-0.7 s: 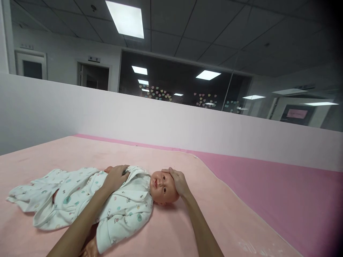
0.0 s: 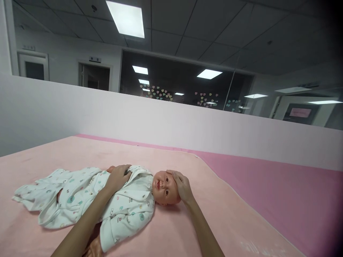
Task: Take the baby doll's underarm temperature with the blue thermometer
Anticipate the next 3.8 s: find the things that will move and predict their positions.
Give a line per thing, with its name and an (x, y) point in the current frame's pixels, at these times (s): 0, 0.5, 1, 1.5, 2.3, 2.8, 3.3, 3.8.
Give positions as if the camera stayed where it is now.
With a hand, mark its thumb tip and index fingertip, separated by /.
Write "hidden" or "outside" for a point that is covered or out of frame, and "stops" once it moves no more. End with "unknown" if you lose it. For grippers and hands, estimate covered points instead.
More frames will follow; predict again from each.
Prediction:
blue-capped thermometer: hidden hidden hidden hidden (153, 166) (161, 173) (177, 218) (178, 220)
left hand: (131, 171)/(134, 168) (132, 171)/(135, 167) (136, 175)/(136, 173) (133, 172)/(136, 171) (130, 169)/(136, 173) (140, 177)/(142, 173) (144, 182)/(148, 178) (137, 180)/(143, 178)
right hand: (172, 172)/(167, 172) (173, 172)/(167, 171) (172, 172)/(169, 167) (142, 175)/(138, 177) (169, 164)/(167, 163) (173, 181)/(175, 180) (191, 232)/(186, 237) (143, 179)/(135, 178)

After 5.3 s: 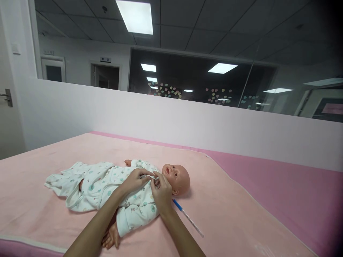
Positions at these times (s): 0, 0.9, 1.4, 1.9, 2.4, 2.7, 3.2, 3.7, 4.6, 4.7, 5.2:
left hand: (151, 177)/(156, 175) (149, 175)/(154, 175) (139, 171)/(143, 172) (136, 177)/(138, 173) (137, 179)/(142, 175) (137, 178)/(141, 176) (137, 178)/(140, 177) (137, 177)/(139, 177) (124, 174)/(126, 176) (125, 180)/(128, 178) (124, 182)/(127, 180)
right hand: (155, 179)/(153, 174) (156, 178)/(151, 177) (153, 179)/(153, 181) (144, 174)/(141, 175) (144, 177)/(142, 177) (144, 176)/(142, 177) (144, 175)/(142, 176) (143, 175)/(142, 175) (135, 177)/(133, 175) (128, 180)/(128, 179) (130, 181)/(129, 181)

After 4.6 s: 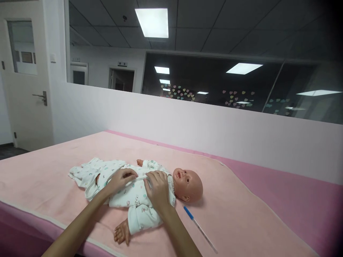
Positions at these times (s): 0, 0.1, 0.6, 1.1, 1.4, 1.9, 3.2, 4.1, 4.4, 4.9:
blue-capped thermometer: (199, 228) (199, 228) (199, 228) (199, 228) (199, 228) (199, 228) hidden (206, 152) (173, 170) (177, 163)
left hand: (136, 174)/(137, 176) (137, 181)/(139, 179) (136, 183)/(139, 181) (137, 182)/(139, 181) (136, 183)/(139, 180) (135, 182)/(137, 183) (158, 163)/(159, 163) (154, 164)/(159, 165) (161, 173)/(163, 174) (165, 181)/(167, 181)
right hand: (146, 179)/(145, 177) (140, 181)/(139, 179) (141, 181)/(140, 182) (142, 179)/(140, 182) (143, 178)/(141, 182) (140, 180)/(139, 180) unknown

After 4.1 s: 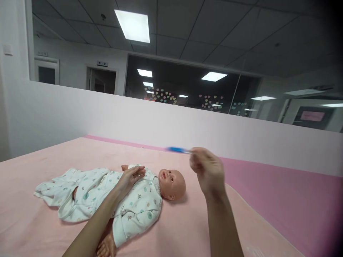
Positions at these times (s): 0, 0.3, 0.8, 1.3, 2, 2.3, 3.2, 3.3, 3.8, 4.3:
blue-capped thermometer: (185, 151) (157, 171) (160, 164) (185, 226) stops
left hand: (140, 166)/(144, 167) (147, 175)/(149, 175) (151, 182)/(153, 182) (150, 182)/(152, 182) (147, 180)/(150, 181) (148, 180)/(151, 182) (147, 179)/(151, 179) (147, 179)/(152, 178) (148, 180)/(150, 181) (145, 172)/(148, 172)
right hand: (189, 151)/(181, 157) (185, 159)/(178, 175) (184, 161)/(171, 171) (191, 226)/(189, 229) (152, 183)/(147, 174) stops

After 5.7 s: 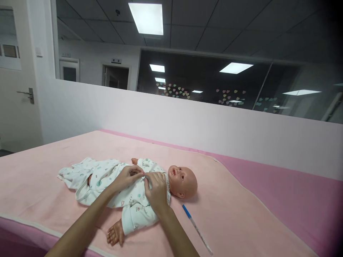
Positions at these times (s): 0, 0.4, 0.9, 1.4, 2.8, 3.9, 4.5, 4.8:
left hand: (144, 173)/(145, 175) (145, 177)/(147, 174) (136, 178)/(138, 177) (129, 177)/(130, 177) (129, 179)/(131, 178) (129, 168)/(133, 165) (160, 176)/(162, 175) (157, 169)/(158, 169)
right hand: (148, 178)/(144, 177) (148, 178)/(142, 178) (150, 177)/(145, 176) (150, 177)/(145, 176) (152, 176)/(147, 175) (157, 180)/(151, 176) (163, 184)/(158, 176) (180, 199)/(175, 193)

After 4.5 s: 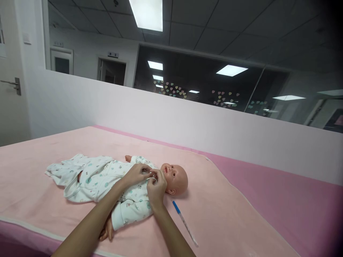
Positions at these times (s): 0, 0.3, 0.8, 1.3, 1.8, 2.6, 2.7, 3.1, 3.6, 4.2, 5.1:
blue-capped thermometer: (184, 223) (186, 219) (190, 214) hidden hidden hidden hidden hidden hidden hidden hidden
left hand: (152, 173)/(154, 172) (150, 167)/(150, 166) (145, 160)/(146, 159) (145, 160)/(145, 157) (139, 161)/(144, 159) (137, 166)/(141, 160) stops
right hand: (154, 180)/(149, 173) (170, 195)/(165, 190) (191, 216)/(188, 223) (151, 171)/(146, 173) (153, 171)/(148, 171) (154, 181)/(147, 177) (162, 177)/(155, 171) (181, 165)/(177, 166) (178, 168)/(170, 167) (179, 167)/(170, 168) (181, 166)/(171, 168)

